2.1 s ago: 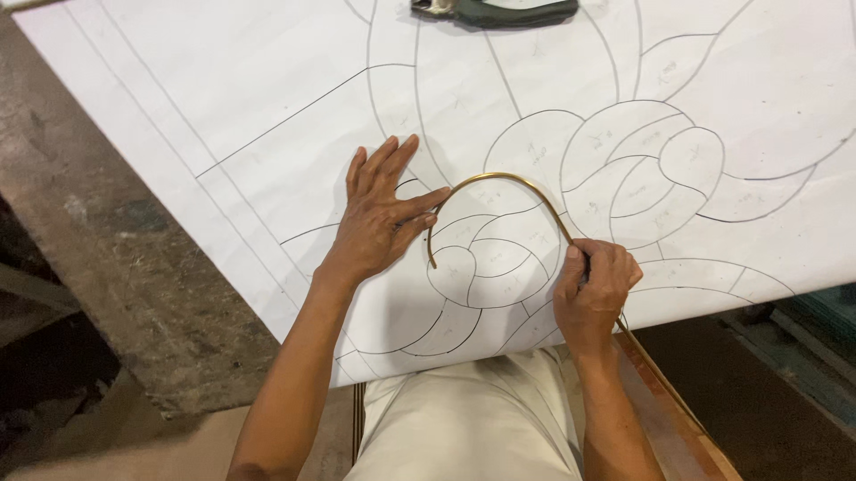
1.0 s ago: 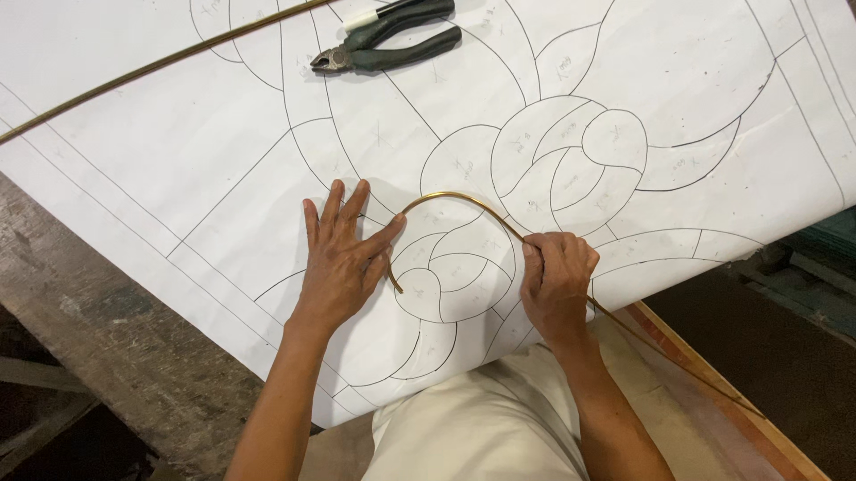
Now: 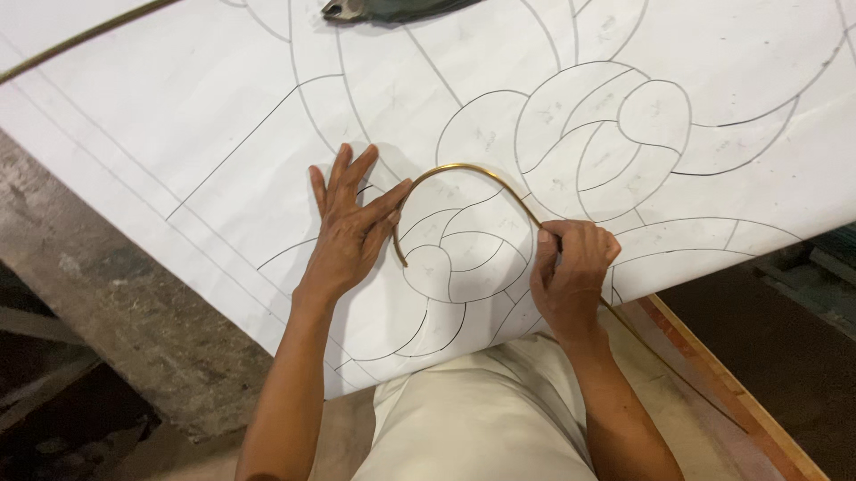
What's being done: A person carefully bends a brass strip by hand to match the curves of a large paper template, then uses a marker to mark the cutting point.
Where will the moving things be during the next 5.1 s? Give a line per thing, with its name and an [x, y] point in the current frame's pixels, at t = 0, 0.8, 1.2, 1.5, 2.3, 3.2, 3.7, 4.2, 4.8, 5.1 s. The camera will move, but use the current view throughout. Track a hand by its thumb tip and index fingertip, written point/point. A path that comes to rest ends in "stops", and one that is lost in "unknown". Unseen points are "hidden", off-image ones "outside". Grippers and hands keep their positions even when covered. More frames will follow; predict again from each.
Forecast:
brass strip with hooked end: [535, 219] [535, 222] [535, 224] [534, 222] [536, 223] [532, 222] [524, 205] stops
left hand: [398, 212]/[412, 186] [401, 215]/[412, 189] [402, 215]/[413, 187] [403, 216]/[413, 191] [402, 215]/[418, 192] [404, 214]/[417, 191] [447, 199]/[449, 169] [481, 176]/[484, 166] [470, 176]/[483, 163] [400, 182]/[396, 166]
right hand: [545, 233]/[542, 230] [547, 233]/[545, 233] [547, 233]/[546, 232] [548, 234]/[548, 233] [548, 234]/[545, 233] [545, 233]/[544, 230] [533, 216]/[531, 216] stops

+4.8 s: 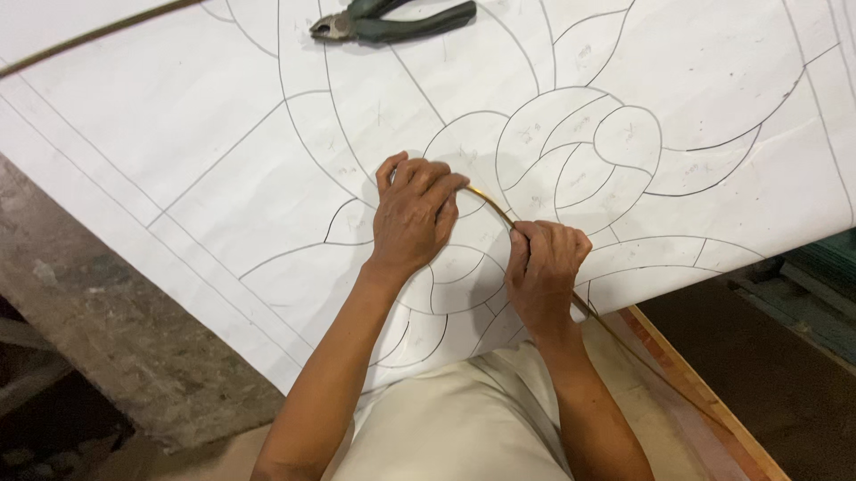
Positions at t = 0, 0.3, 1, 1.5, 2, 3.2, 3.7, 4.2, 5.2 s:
brass strip with hooked end: [508, 219] [504, 221] [499, 225] [500, 224] [500, 226] [502, 235] [501, 232] stops
left hand: [452, 193]/[464, 180] [383, 197]/[379, 182] [384, 218]/[384, 214] [395, 215]/[385, 208] [421, 194]/[391, 211] [427, 205]/[394, 209] [381, 233]/[379, 218] [376, 234]/[381, 216] [381, 237]/[387, 216]
right hand: [515, 230]/[515, 227] [515, 231]/[516, 230] [511, 230]/[511, 231] [513, 232]/[512, 233] [512, 237]/[512, 235] [514, 247]/[514, 242] [514, 242]/[512, 241] [501, 245]/[501, 244] [509, 242]/[508, 240]

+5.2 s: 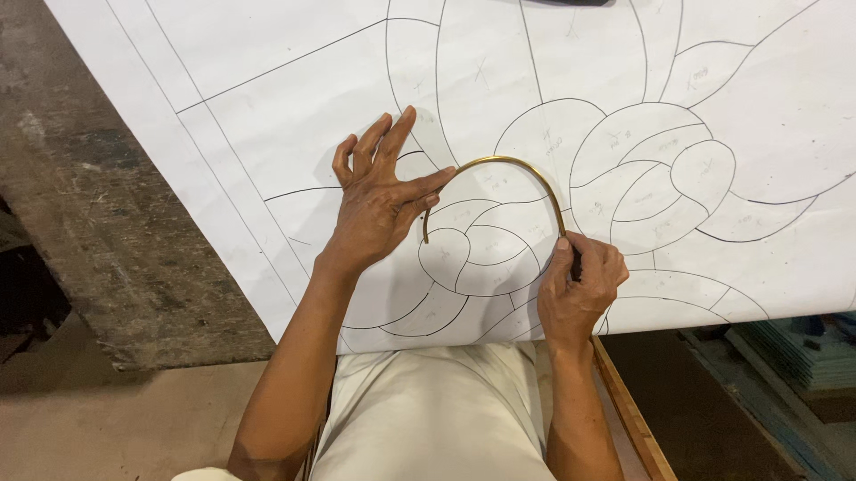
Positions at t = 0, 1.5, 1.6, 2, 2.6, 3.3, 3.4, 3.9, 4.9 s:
left hand: [443, 198]/[456, 177] [440, 195]/[454, 175] [442, 196]/[455, 174] [443, 195]/[457, 175] [427, 207]/[461, 175] [426, 207]/[459, 174] [425, 207]/[460, 174] [428, 204]/[461, 174] [438, 198]/[466, 172]
right hand: [566, 240]/[564, 237] [567, 234]/[563, 230] [567, 235]/[564, 231] [568, 235]/[565, 230] [575, 232]/[571, 228] [581, 228]/[574, 223] [578, 229]/[572, 226] [574, 230]/[569, 228] [569, 233]/[572, 230]

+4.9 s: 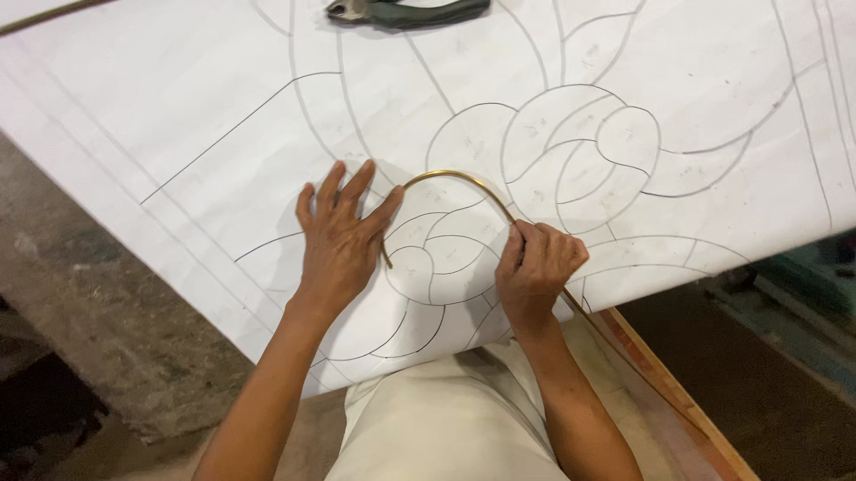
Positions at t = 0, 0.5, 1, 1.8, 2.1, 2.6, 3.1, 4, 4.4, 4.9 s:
brass strip with hooked end: [510, 218] [501, 218] [502, 222] [522, 233] [518, 233] [504, 242] [510, 248] [518, 249] stops
black marker with white cap: hidden hidden outside outside [646, 84] [425, 323] stops
left hand: [384, 224]/[401, 195] [382, 223]/[415, 185] stops
right hand: [515, 227]/[517, 224] [512, 228]/[515, 226] [506, 231]/[511, 231] outside [622, 86]/[639, 71] [397, 272]/[405, 269] [388, 271]/[392, 272] [384, 275]/[384, 278] stops

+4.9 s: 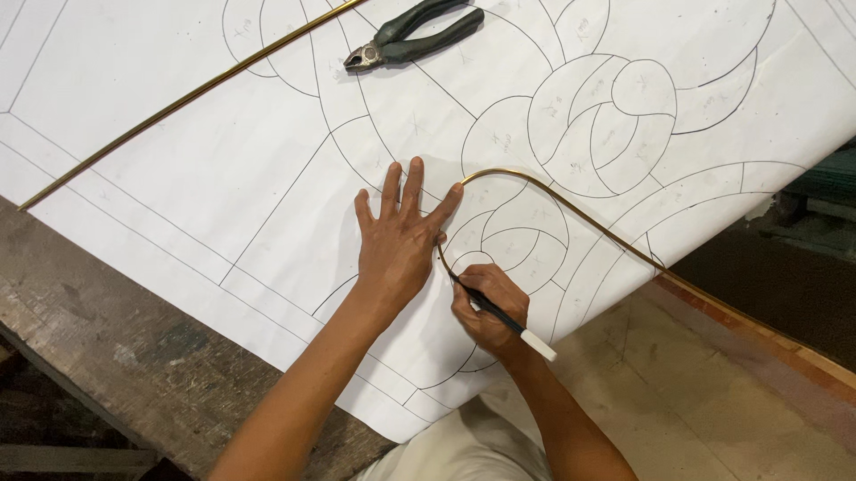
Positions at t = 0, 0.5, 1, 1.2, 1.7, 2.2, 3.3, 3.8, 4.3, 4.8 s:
brass strip with hooked end: [582, 215] [587, 213] [585, 211] [586, 213] [587, 215] [587, 214] [588, 214] [572, 207] [560, 191] [569, 189]
black marker with white cap: [506, 319] [523, 311] [510, 318] [507, 316] [506, 319] [506, 319] [505, 320] [523, 311] [616, 230] [607, 211]
right hand: [457, 280]/[458, 283] [482, 278]/[492, 266] [459, 280]/[465, 275] [457, 280]/[462, 276] [457, 281]/[460, 280] [457, 281]/[461, 281] [454, 281]/[459, 281] [475, 279]/[478, 277] [556, 193]/[569, 188] [552, 182]/[558, 182]

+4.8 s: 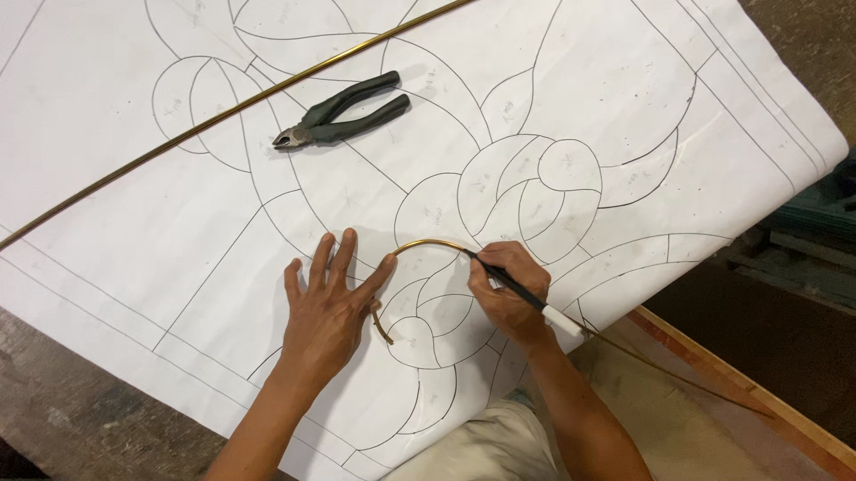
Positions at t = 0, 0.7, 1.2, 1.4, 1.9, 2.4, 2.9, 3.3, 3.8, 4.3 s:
brass strip with hooked end: [492, 265] [491, 263] [491, 266] [493, 265] [493, 267] [493, 269] [476, 282] [469, 287] [484, 303] [447, 289]
black marker with white cap: [523, 293] [517, 297] [513, 304] [518, 302] [507, 312] [529, 305] [562, 344] [564, 244] [509, 54] [509, 54]
left hand: [374, 302]/[394, 261] [377, 302]/[395, 261] [377, 301]/[394, 263] [378, 303]/[395, 262] [377, 304]/[396, 265] [376, 303]/[395, 261] [369, 301]/[367, 276] [384, 367]/[382, 360] [406, 392]/[407, 386] [409, 408]/[409, 409]
right hand: [475, 258]/[480, 259] [472, 261]/[475, 264] [467, 264]/[472, 265] [474, 258]/[477, 259] [470, 269]/[471, 268] [481, 268]/[488, 271] [543, 325]/[543, 312] [524, 243]/[518, 217] [541, 208]/[518, 189] [521, 180]/[504, 175]

